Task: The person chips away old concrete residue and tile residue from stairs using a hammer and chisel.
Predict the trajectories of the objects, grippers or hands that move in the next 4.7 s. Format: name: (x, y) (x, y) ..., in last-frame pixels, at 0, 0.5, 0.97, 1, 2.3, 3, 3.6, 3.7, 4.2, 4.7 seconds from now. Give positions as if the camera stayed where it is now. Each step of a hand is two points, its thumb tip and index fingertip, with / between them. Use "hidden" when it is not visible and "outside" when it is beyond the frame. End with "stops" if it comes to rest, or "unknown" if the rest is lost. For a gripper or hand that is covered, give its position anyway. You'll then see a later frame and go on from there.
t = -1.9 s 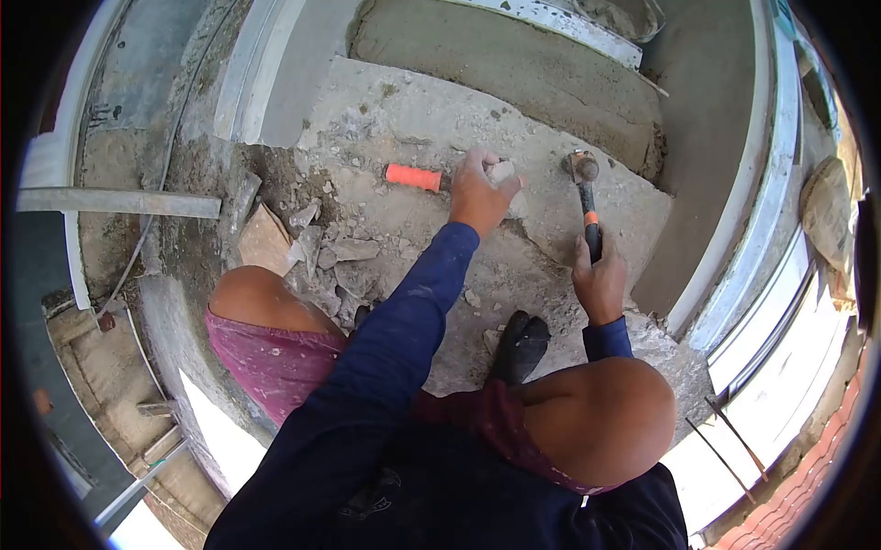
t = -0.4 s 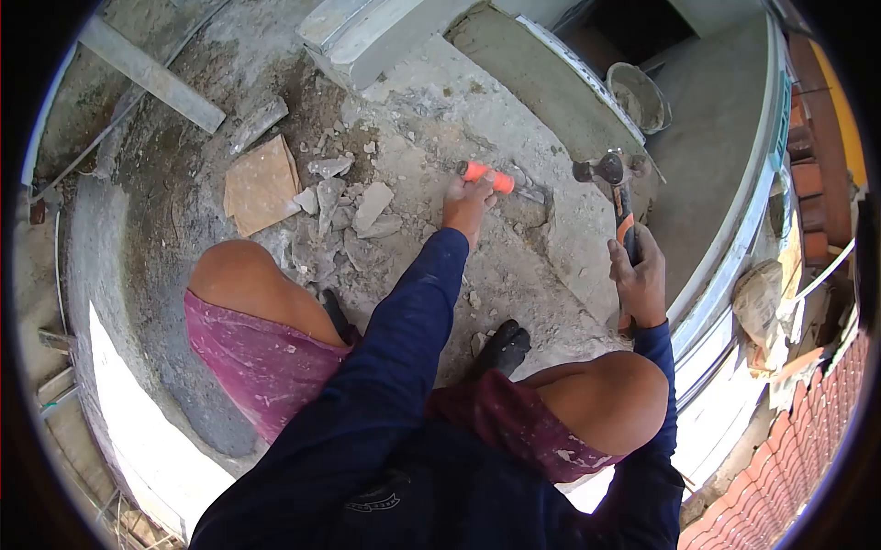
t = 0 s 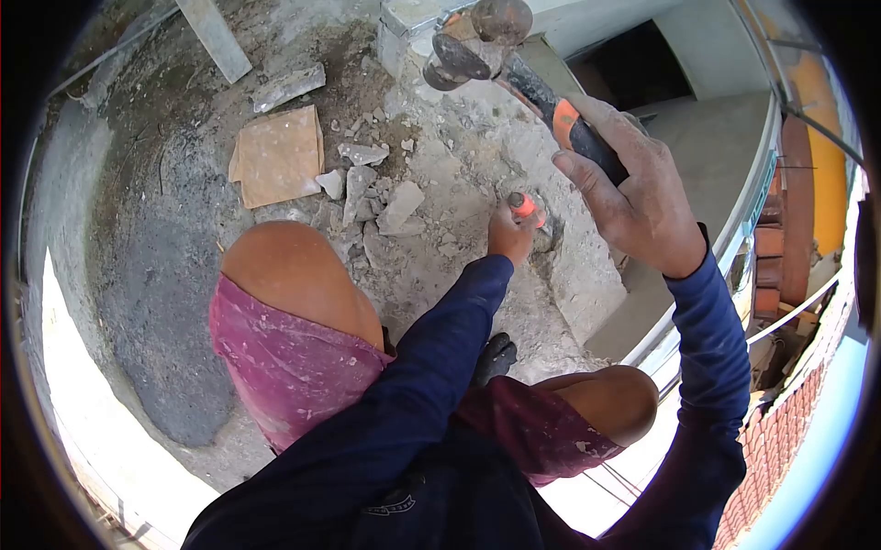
hammer with black and orange handle: (553, 110) (481, 109) (505, 148) (494, 122) (525, 137) (550, 190) (556, 178) (543, 100) (546, 148) (559, 181)
left hand: (540, 213)/(528, 201) (541, 213)/(533, 205) (540, 219)/(532, 210) (541, 217)/(534, 209) (539, 217)/(534, 209) (541, 219)/(537, 208) stops
right hand: (566, 157)/(566, 102) (520, 152)/(501, 112) (534, 181)/(542, 150) (519, 163)/(529, 124) (529, 170)/(541, 146) (585, 211)/(580, 191) (600, 210)/(592, 185) (586, 151)/(585, 115) (599, 184)/(594, 158) (603, 212)/(601, 192)

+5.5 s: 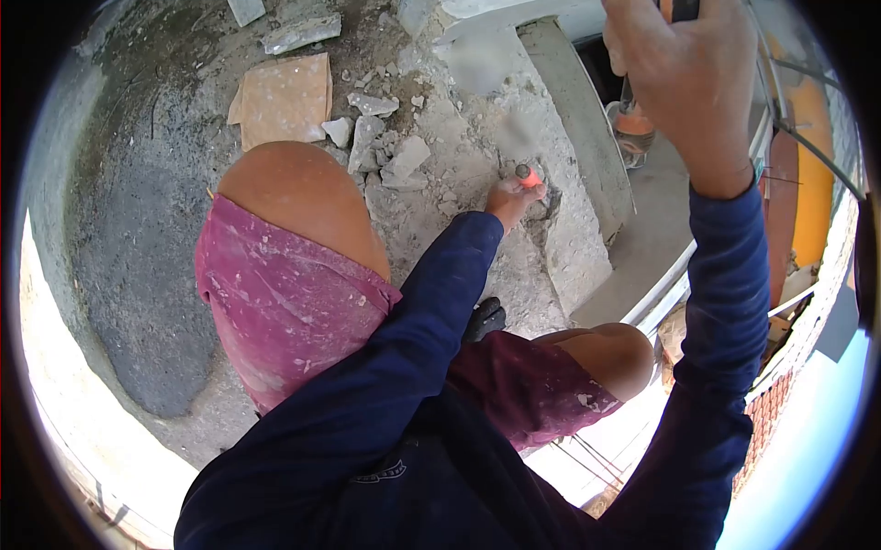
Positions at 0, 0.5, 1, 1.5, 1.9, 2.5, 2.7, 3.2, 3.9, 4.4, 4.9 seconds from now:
hammer with black and orange handle: (672, 11) (652, 30) (611, 36) (598, 27) (565, 98) (613, 192) (573, 219) (591, 219) (567, 220) (542, 242) (567, 247)
left hand: (543, 191)/(539, 183) (540, 191)/(538, 183) (539, 189)/(536, 182) (538, 197)/(534, 182) (528, 211)/(529, 188) (491, 170)/(492, 165) (507, 124)/(502, 125) (540, 122)/(524, 111) (573, 134)/(558, 121) (553, 149)/(544, 127) (532, 169)/(508, 184)
right hand: (600, 50)/(611, 32) (607, 60)/(616, 29) (598, 77)/(607, 45) (588, 66)/(590, 30) (623, 133)/(615, 115) (605, 224)/(614, 215) (557, 241)/(568, 236) (577, 247)/(582, 242) (555, 254)/(564, 242) (533, 273)/(534, 265) (556, 270)/(557, 265)

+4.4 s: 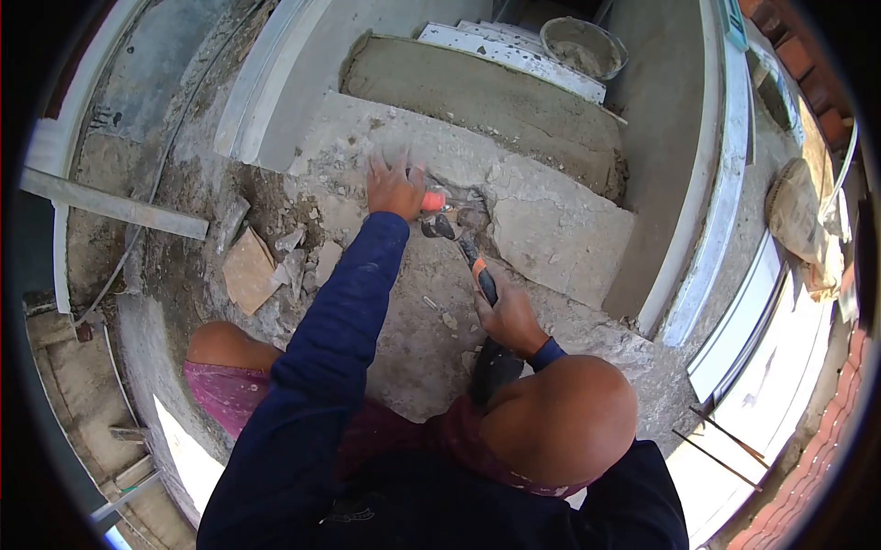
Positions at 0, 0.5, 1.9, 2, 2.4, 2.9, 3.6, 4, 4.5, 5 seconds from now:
hammer with black and orange handle: (474, 258) (494, 249) (472, 230) (491, 221) (467, 229) (481, 241) (482, 274) (489, 302) (488, 304) (402, 333)
chisel with orange grip: (435, 202) (434, 218) (429, 221) (429, 221) (429, 221) (429, 221) (431, 224) (465, 214) (444, 222) (432, 236)
left hand: (419, 161)/(399, 149) (424, 194)/(422, 221) (396, 185)/(381, 172) (395, 187)/(380, 174) (394, 190)/(379, 175) (396, 190)/(383, 180) (432, 224)/(415, 204) (462, 228)/(438, 207) (443, 230)/(433, 211) (445, 238)/(428, 234)
right hand: (478, 299)/(484, 287) (489, 285)/(497, 275) (474, 271)/(485, 263) (480, 263)/(494, 251) (471, 271)/(481, 260) (477, 277)/(489, 265) (490, 311)/(501, 302) (493, 332)/(503, 329) (489, 330)/(497, 321) (421, 351)/(421, 332)

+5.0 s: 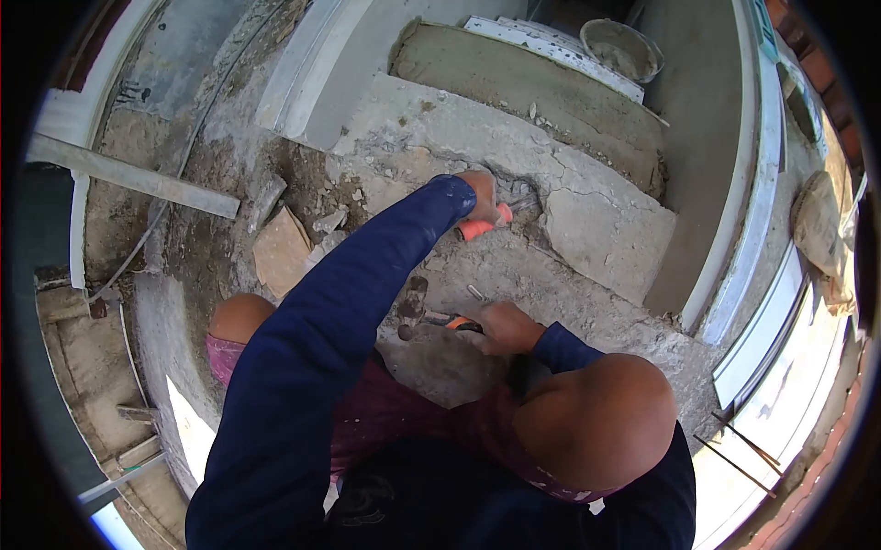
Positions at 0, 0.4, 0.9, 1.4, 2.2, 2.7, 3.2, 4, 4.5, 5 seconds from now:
hammer with black and orange handle: (449, 320) (459, 309) (506, 324) (507, 322) (507, 322) (537, 314) (592, 275) (506, 362) (505, 288) (510, 318)
chisel with orange grip: (494, 219) (492, 210) (524, 206) (513, 186) (498, 205) (502, 222) (475, 228) (456, 223) (455, 217) (448, 218)
left hand: (498, 225)/(479, 221) (494, 219)/(475, 211) (519, 216)/(496, 231) (506, 208)/(484, 205) (495, 221)/(473, 224) (503, 216)/(487, 241) (463, 204)/(474, 230) (481, 201)/(483, 208) (483, 203)/(471, 219) (480, 202)/(473, 208)
right hand: (468, 339)/(467, 320) (473, 325)/(477, 304) (515, 341)/(522, 325) (515, 335)/(521, 319) (514, 339)/(520, 325) (529, 343)/(541, 333) (576, 298)/(581, 298) (524, 354)/(523, 345) (526, 317)/(528, 305) (531, 326)/(534, 311)

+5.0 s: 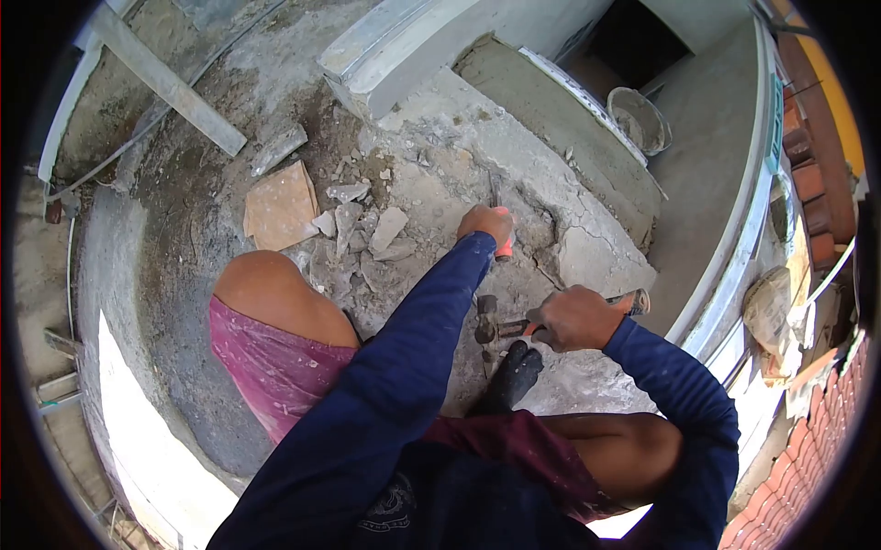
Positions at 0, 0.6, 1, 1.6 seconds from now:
hammer with black and orange handle: (526, 327) (578, 305) (561, 300) (558, 285)
left hand: (517, 218)/(503, 221) (514, 216)/(480, 218) (509, 215)/(470, 217) (505, 216)/(467, 214)
right hand: (545, 337)/(549, 324) (571, 324)/(570, 318) (552, 311)/(555, 310) (557, 299)/(560, 299)

